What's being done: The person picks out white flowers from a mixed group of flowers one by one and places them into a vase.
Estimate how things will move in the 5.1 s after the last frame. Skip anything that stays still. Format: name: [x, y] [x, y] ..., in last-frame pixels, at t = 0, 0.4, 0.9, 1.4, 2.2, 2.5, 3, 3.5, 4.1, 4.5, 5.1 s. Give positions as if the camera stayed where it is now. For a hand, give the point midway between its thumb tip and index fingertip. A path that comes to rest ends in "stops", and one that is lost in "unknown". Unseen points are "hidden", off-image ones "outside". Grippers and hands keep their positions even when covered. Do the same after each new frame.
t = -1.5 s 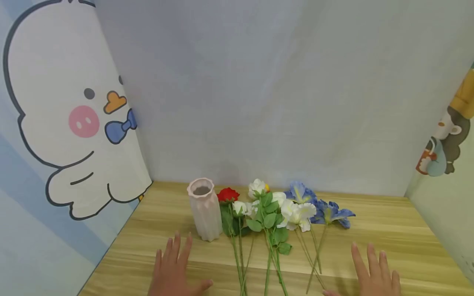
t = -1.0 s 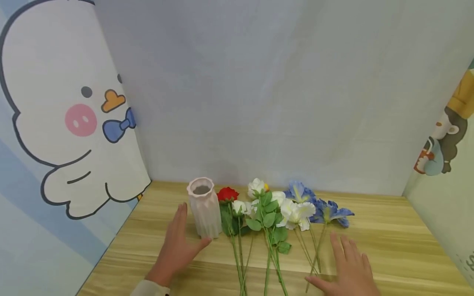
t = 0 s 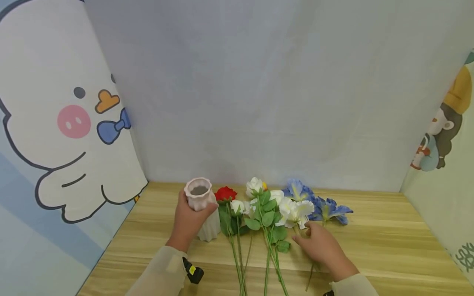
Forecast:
white artificial iris: [295, 215] [294, 214] [295, 214] [293, 209] [294, 200] [294, 194] [294, 181] [294, 168] [285, 164] [284, 158] [277, 142]
right hand: [290, 226] [290, 232] [290, 228] [290, 224] [287, 217] [286, 212] [286, 201] [283, 191] [277, 187] [267, 174] [260, 165]

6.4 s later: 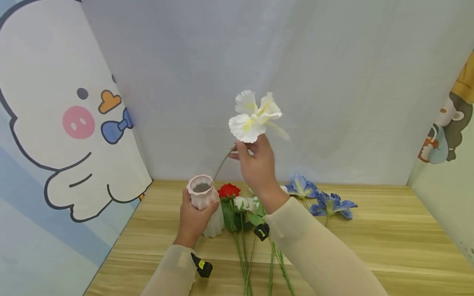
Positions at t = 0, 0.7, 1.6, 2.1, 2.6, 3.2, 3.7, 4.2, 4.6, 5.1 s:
white artificial iris: [253, 121] [247, 122] [233, 148] [229, 159] [227, 166] [210, 177] [199, 181] stops
right hand: [235, 135] [231, 137] [222, 161] [216, 169] [216, 173] [215, 187] [220, 180] [245, 175] [259, 180] [261, 195]

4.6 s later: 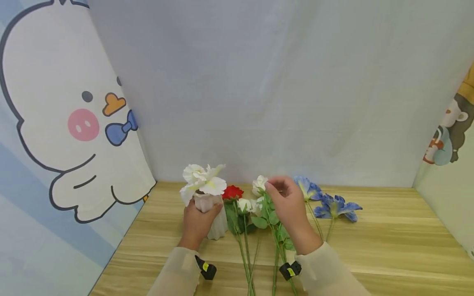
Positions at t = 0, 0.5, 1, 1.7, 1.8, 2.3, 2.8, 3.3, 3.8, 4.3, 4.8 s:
white rose with long leafy stem: [267, 212] [267, 212] [267, 212] [267, 212] [267, 212] [267, 212] [267, 212] [270, 212] [270, 210] [272, 207] [281, 202]
right hand: [262, 182] [265, 197] [266, 211] [267, 221] [267, 222] [267, 228] [268, 231] [268, 228] [268, 225] [268, 222] [270, 217]

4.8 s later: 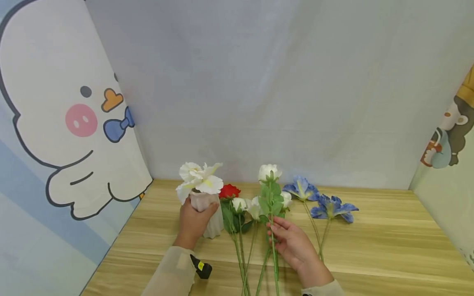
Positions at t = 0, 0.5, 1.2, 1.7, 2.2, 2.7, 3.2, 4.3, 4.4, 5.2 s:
white rose with long leafy stem: [271, 203] [274, 199] [282, 197] [281, 192] [278, 186] [279, 178] [276, 169] [275, 146] [275, 143] [282, 136]
right hand: [266, 216] [266, 217] [269, 213] [265, 204] [260, 198] [258, 189] [255, 186] [250, 163] [250, 161] [252, 151]

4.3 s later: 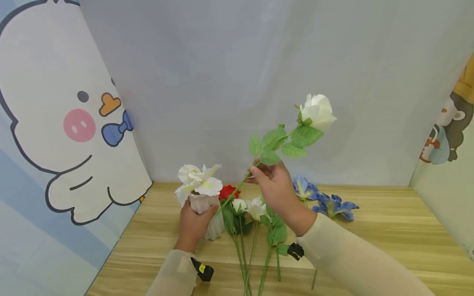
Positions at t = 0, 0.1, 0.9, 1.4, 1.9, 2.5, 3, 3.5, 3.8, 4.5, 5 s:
white rose with long leafy stem: [274, 146] [274, 143] [281, 136] [280, 134] [270, 135] [257, 142] [256, 150] [254, 150] [250, 148] [243, 152] [244, 150]
right hand: [249, 164] [249, 162] [251, 152] [250, 148] [244, 150] [233, 157] [231, 162] [229, 164] [226, 164] [220, 166] [225, 160]

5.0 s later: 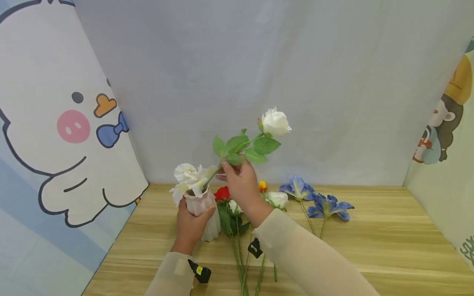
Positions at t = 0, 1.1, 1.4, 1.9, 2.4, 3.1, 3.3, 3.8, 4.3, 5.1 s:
white rose with long leafy stem: [240, 150] [222, 155] [221, 157] [220, 158] [220, 165] [218, 170] [218, 169] [213, 173] stops
right hand: [221, 161] [212, 168] [210, 170] [207, 173] [208, 179] [210, 170] [210, 169] [205, 178] [210, 177] [221, 190]

